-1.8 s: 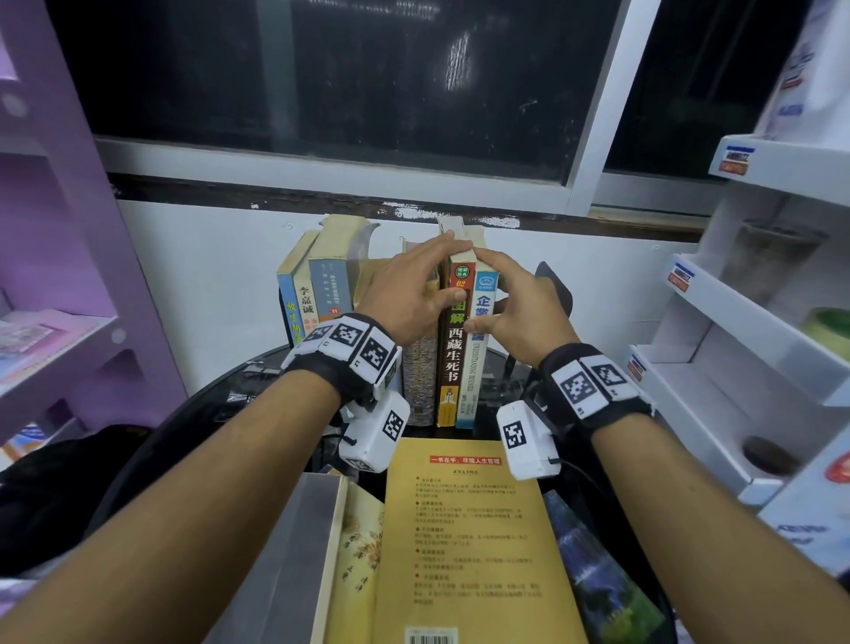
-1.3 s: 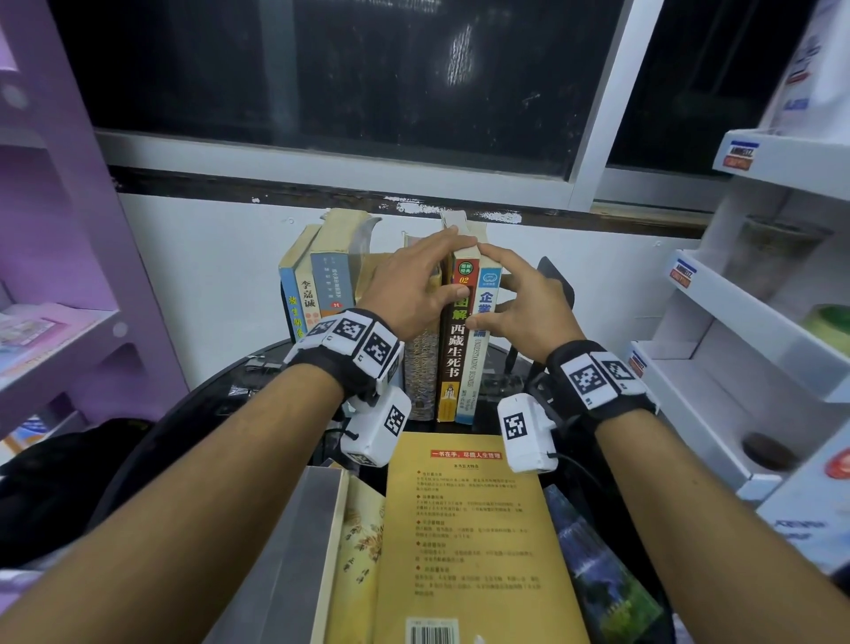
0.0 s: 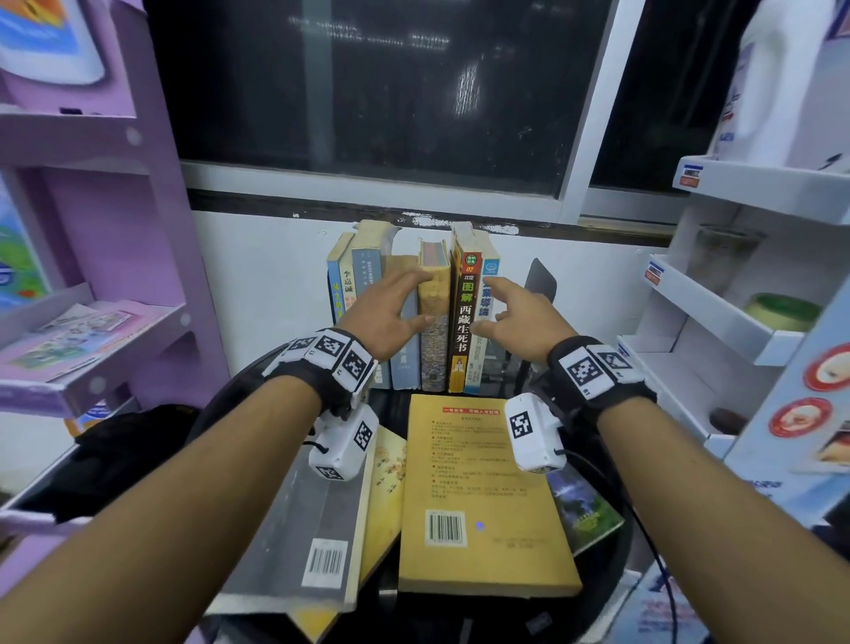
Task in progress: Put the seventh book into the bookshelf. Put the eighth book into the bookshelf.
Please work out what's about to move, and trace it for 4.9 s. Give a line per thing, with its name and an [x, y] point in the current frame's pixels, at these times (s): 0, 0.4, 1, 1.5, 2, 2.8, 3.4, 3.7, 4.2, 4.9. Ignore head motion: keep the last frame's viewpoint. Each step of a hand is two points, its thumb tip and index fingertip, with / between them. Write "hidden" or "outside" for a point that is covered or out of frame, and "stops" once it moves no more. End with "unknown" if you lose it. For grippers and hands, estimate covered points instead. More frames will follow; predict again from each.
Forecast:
grey paperback book: [300, 520] [300, 520] [300, 520] [303, 493] [319, 450] [372, 394] [529, 368] [547, 346] [523, 317] [501, 330]
left hand: [432, 314]/[431, 272] [384, 371]/[379, 331] [288, 458]/[275, 423] [289, 481]/[266, 422] [283, 428]/[280, 368] [351, 362]/[349, 283] [471, 302]/[468, 254] [495, 276]/[491, 233] [501, 277]/[502, 239] [489, 278]/[492, 247]
right hand: [468, 323]/[478, 279] [412, 387]/[425, 346] [319, 452]/[356, 413] [317, 480]/[349, 443] [317, 452]/[362, 390] [396, 349]/[391, 295] [562, 312]/[556, 269] [579, 296]/[569, 264] [541, 278]/[537, 257] [492, 285]/[500, 259]

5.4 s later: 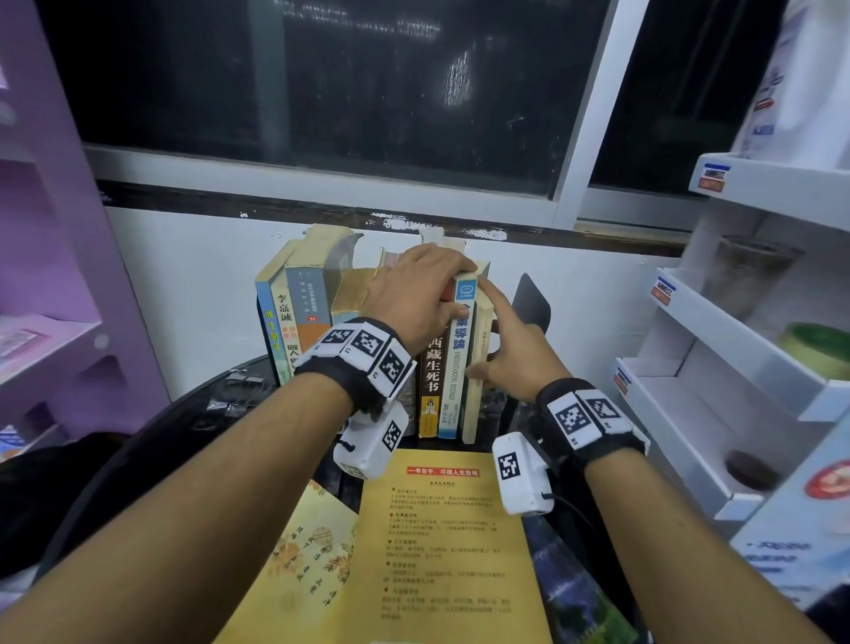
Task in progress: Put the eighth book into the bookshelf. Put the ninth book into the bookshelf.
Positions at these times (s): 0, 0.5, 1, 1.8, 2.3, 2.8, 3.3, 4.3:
large mustard-yellow book with red title strip: [445, 555] [445, 555] [445, 555] [445, 555] [445, 555] [445, 581] [445, 572] [473, 482]
left hand: [466, 304]/[471, 265] [465, 306]/[469, 267] [466, 307]/[468, 267] [461, 311]/[462, 255] [417, 384]/[423, 337] [395, 502]/[363, 477] [399, 533]/[374, 433] [420, 415]/[427, 295]
right hand: [465, 370]/[478, 278] [465, 363]/[473, 282] [463, 370]/[473, 282] [474, 370]/[495, 285] [476, 455]/[487, 403] [465, 515]/[495, 483] [473, 551]/[488, 502] [520, 399]/[522, 328]

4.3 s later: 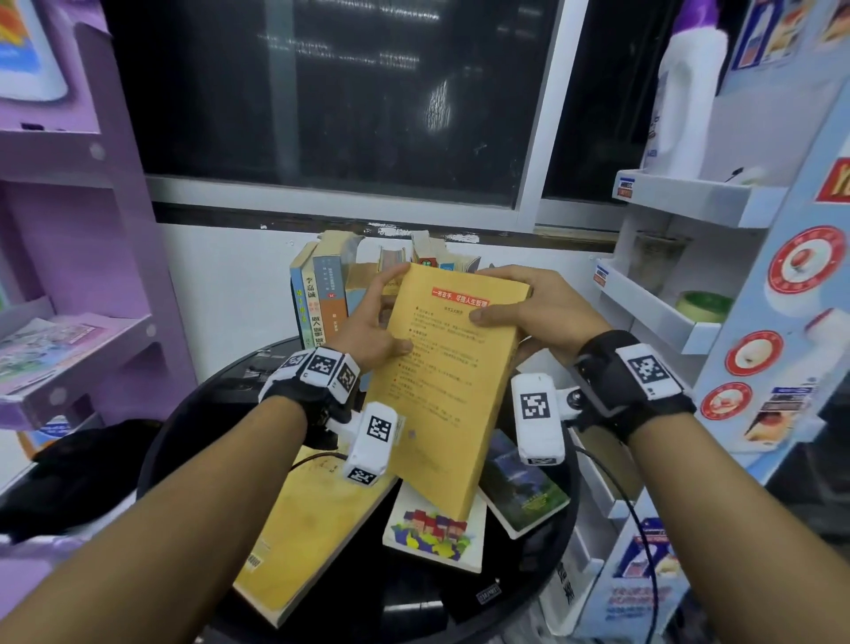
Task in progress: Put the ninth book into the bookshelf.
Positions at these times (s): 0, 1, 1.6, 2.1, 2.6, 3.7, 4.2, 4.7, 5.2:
large mustard-yellow book with red title strip: [449, 382] [521, 352] [492, 322] [468, 308] [464, 307] [455, 304] [456, 303] [457, 301] [460, 314]
left hand: [413, 348]/[415, 264] [459, 286]/[462, 249] [459, 289]/[466, 271] [451, 284]/[458, 270] [450, 283]/[457, 271] [449, 290]/[451, 271] [449, 292]/[454, 251] [446, 297]/[457, 252] [437, 316]/[443, 271]
right hand: [473, 319]/[475, 280] [533, 291]/[534, 254] [500, 277]/[509, 244] [469, 268]/[475, 239] [461, 274]/[467, 243] [452, 312]/[455, 250] [451, 312]/[457, 253] [455, 312]/[465, 245] [461, 323]/[469, 271]

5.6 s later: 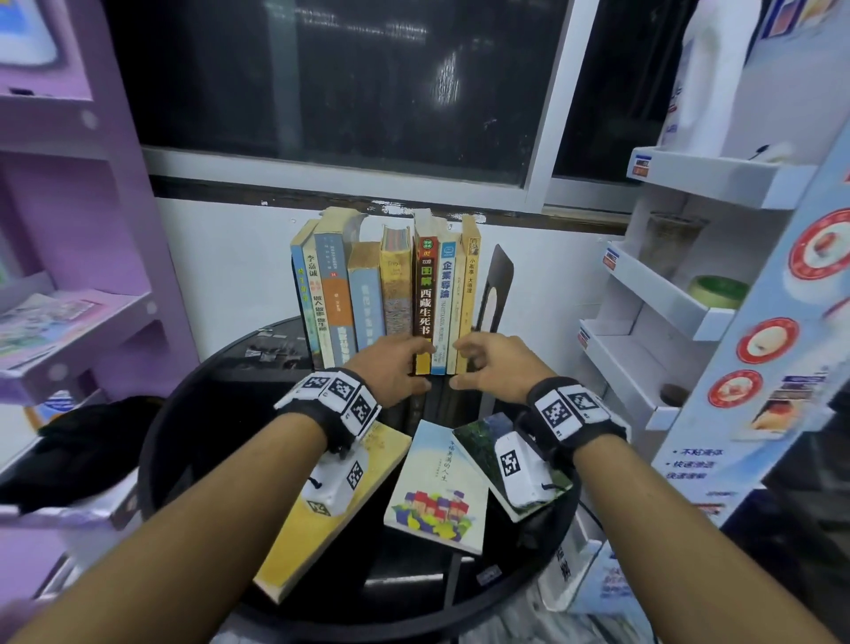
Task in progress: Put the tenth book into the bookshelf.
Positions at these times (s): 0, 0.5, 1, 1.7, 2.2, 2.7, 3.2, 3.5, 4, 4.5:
small pale blue book with colorful houses: [441, 486] [441, 486] [443, 486] [421, 452] [421, 419] [425, 386] [469, 368] [505, 360] [494, 330] [478, 325]
left hand: [430, 382]/[433, 347] [432, 463]/[433, 414] [428, 470]/[433, 424] [414, 427]/[426, 385] [409, 394]/[417, 355] [412, 336]/[421, 325] [450, 308]/[455, 287] [461, 277]/[466, 246] [466, 270]/[468, 224] [453, 270]/[466, 228]
right hand: [449, 384]/[454, 344] [444, 438]/[443, 410] [458, 447]/[454, 422] [454, 422]/[459, 413] [451, 385]/[452, 373] [445, 349]/[439, 333] [483, 326]/[472, 304] [516, 321]/[506, 305] [503, 305]/[501, 283] [477, 302]/[477, 278]

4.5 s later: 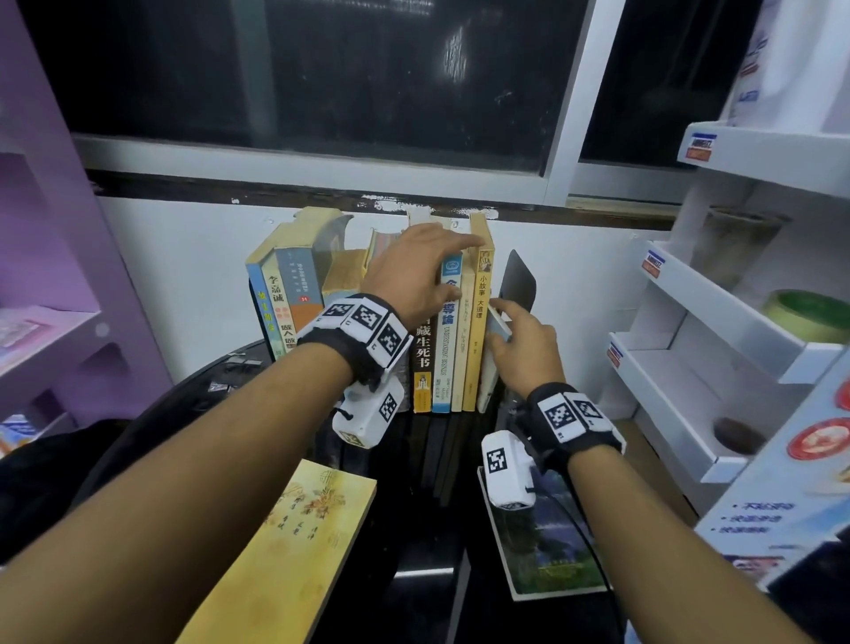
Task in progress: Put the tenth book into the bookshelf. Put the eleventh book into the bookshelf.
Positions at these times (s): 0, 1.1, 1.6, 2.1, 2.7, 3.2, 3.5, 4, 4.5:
small dark green book with waterfall cover: [545, 534] [545, 534] [545, 534] [545, 534] [545, 534] [540, 537] [543, 501] [542, 411] [519, 375]
left hand: [459, 290]/[475, 236] [457, 290]/[472, 237] [459, 293]/[474, 238] [456, 301]/[472, 245] [502, 451]/[495, 405] [503, 534]/[500, 460] [503, 488]/[511, 430] [505, 356]/[518, 310] [493, 293]/[494, 233]
right hand: [490, 328]/[489, 296] [481, 362]/[477, 301] [482, 365]/[489, 293] [510, 402]/[502, 370] [526, 502]/[525, 446] [533, 529]/[538, 481] [534, 486]/[548, 435] [560, 399]/[534, 330] [530, 357]/[513, 310]

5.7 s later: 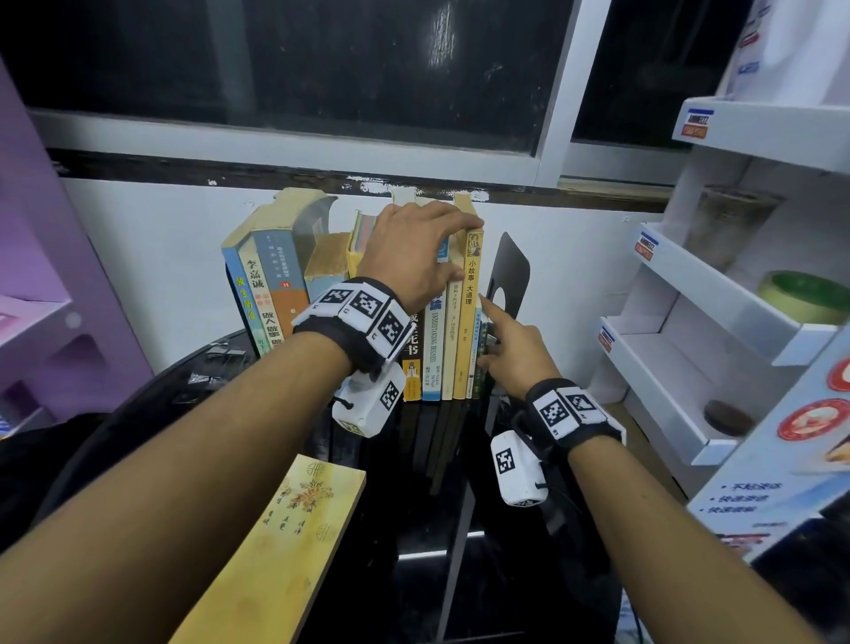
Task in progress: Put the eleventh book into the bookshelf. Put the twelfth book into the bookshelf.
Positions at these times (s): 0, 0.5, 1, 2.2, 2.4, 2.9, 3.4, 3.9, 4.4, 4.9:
yellow floral book with blue spine: [276, 555] [276, 555] [276, 555] [276, 555] [276, 555] [273, 551] [287, 555] [334, 469] [385, 427] [468, 440]
left hand: [465, 269]/[478, 217] [463, 267]/[474, 218] [464, 267]/[476, 215] [315, 403]/[310, 343] [285, 462]/[270, 398] [243, 549]/[236, 442] [243, 542]/[234, 488] [306, 428]/[280, 363] [392, 398]/[362, 314] [433, 427]/[477, 340]
right hand: [478, 353]/[470, 292] [477, 356]/[471, 296] [474, 356]/[477, 293] [368, 445]/[384, 399] [323, 484]/[352, 435] [309, 541]/[345, 468] [329, 547]/[343, 477] [371, 441]/[388, 375] [390, 333]/[393, 311] [457, 385]/[457, 306]

